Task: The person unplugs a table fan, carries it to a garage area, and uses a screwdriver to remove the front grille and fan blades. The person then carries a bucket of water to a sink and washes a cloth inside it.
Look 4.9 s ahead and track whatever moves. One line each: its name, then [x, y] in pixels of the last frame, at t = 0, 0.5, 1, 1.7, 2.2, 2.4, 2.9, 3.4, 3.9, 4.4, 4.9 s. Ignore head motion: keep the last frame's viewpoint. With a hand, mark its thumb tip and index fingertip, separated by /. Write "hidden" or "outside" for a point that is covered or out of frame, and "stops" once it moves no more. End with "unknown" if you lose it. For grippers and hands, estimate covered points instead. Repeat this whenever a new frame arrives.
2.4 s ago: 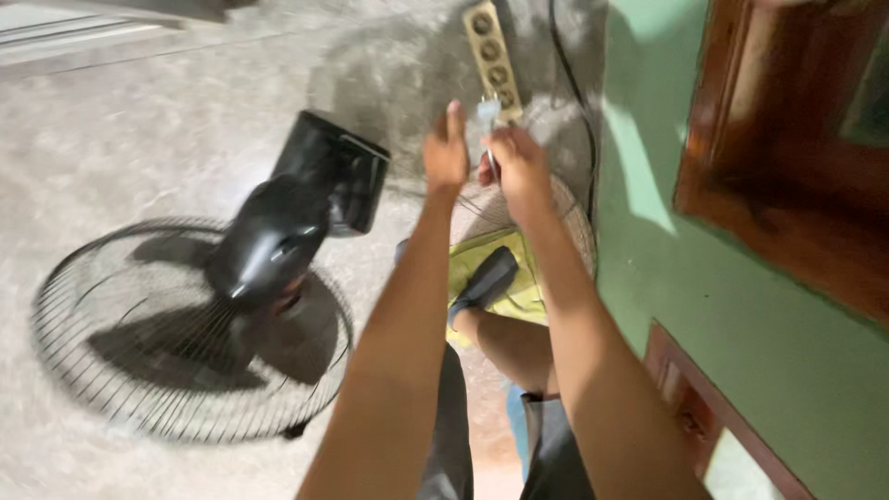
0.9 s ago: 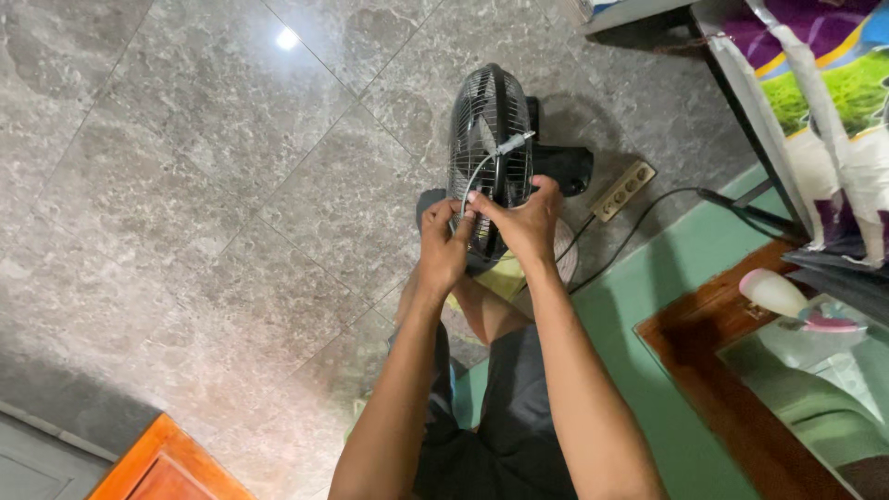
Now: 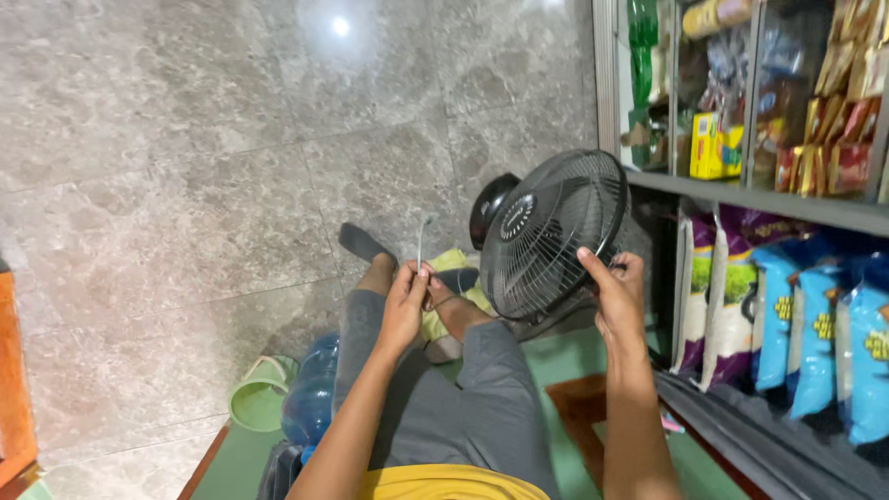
black table fan: [549, 236] [373, 156] outside outside outside outside outside outside outside outside outside
left hand: [424, 272]/[433, 275] outside/[36, 276] outside outside outside outside outside outside outside outside outside
right hand: [583, 254]/[611, 254] [404, 161]/[449, 138] outside outside outside outside outside outside outside outside outside

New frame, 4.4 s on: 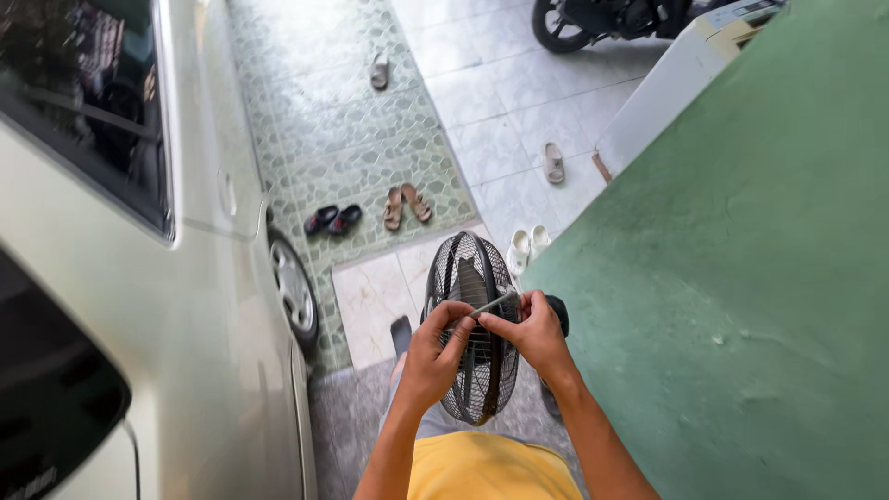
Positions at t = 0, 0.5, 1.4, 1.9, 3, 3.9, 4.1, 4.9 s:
black table fan: [472, 328] [471, 245] [535, 157] [541, 136] [514, 139] [519, 125] [529, 119] [529, 119]
left hand: [470, 319]/[471, 315] [475, 118]/[480, 110] outside outside [549, 22]/[552, 21] [547, 11]/[557, 9] outside outside
right hand: [484, 319]/[514, 309] [489, 151]/[510, 156] [561, 22]/[577, 33] [566, 11]/[577, 23] [546, 42]/[551, 56] [538, 34]/[549, 55] [538, 22]/[548, 41] outside

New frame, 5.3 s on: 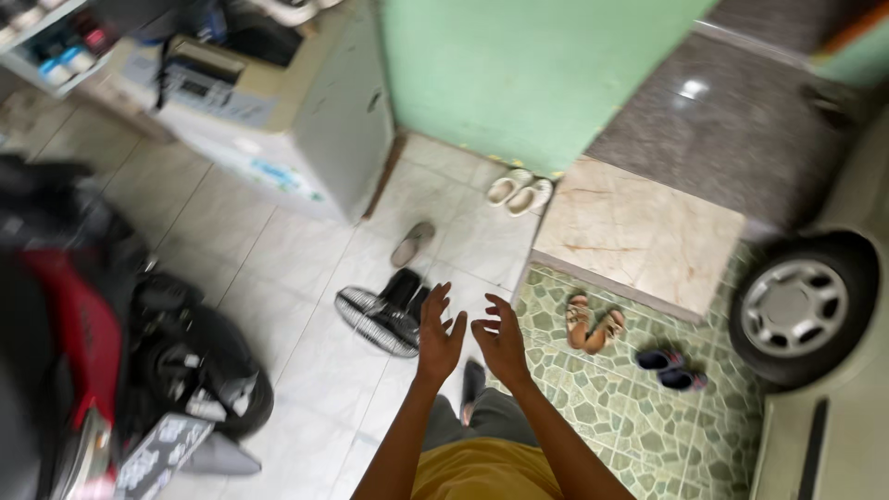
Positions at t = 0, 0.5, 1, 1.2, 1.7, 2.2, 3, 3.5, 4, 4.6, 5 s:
left hand: [465, 316]/[447, 285] [595, 313]/[596, 277] [768, 223]/[773, 193] [808, 175]/[811, 147] outside outside outside outside outside outside outside
right hand: [475, 327]/[488, 298] [606, 316]/[628, 302] [769, 239]/[788, 229] [799, 191]/[815, 181] outside outside outside outside outside outside outside

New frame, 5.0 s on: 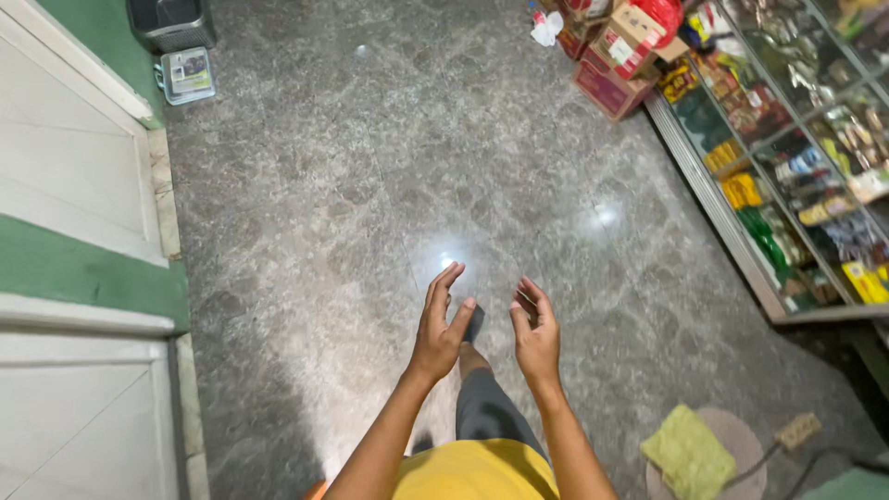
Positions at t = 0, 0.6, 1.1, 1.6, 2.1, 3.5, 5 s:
left hand: [470, 301]/[460, 266] [453, 21]/[441, 10] outside outside outside outside outside
right hand: [513, 304]/[524, 280] [486, 33]/[488, 17] outside outside outside outside outside

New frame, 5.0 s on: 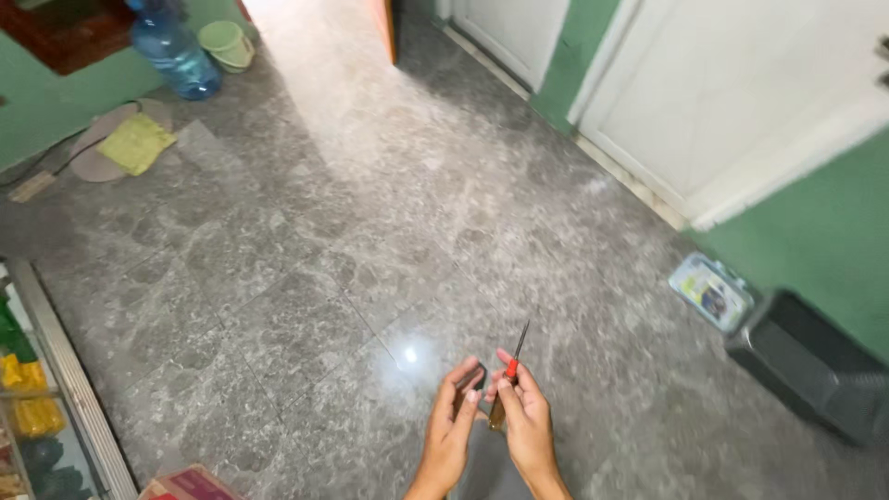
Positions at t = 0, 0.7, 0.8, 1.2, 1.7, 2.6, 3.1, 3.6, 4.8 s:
red-handled screwdriver: [511, 371] [367, 38] [342, 4] outside outside outside outside outside outside
left hand: [475, 393]/[473, 360] [341, 96]/[328, 80] [314, 63]/[301, 50] outside outside outside outside outside outside
right hand: [503, 384]/[502, 357] [390, 83]/[383, 81] [372, 54]/[365, 55] outside outside outside outside outside outside

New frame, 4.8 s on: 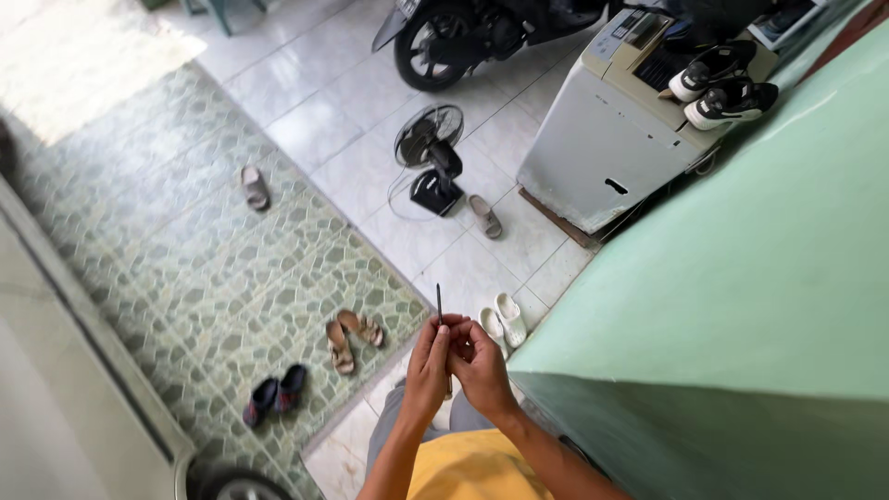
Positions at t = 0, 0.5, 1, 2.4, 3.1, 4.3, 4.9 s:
red-handled screwdriver: [443, 331] [437, 139] outside outside outside outside outside
black motorcycle helmet: [715, 14] [715, 14] [715, 14] [715, 14] [706, 19] outside outside
left hand: [440, 325]/[458, 319] [439, 132]/[453, 138] outside/[432, 1] outside outside outside outside
right hand: [441, 343]/[445, 339] [442, 153]/[443, 150] [423, 11]/[425, 9] outside outside outside outside

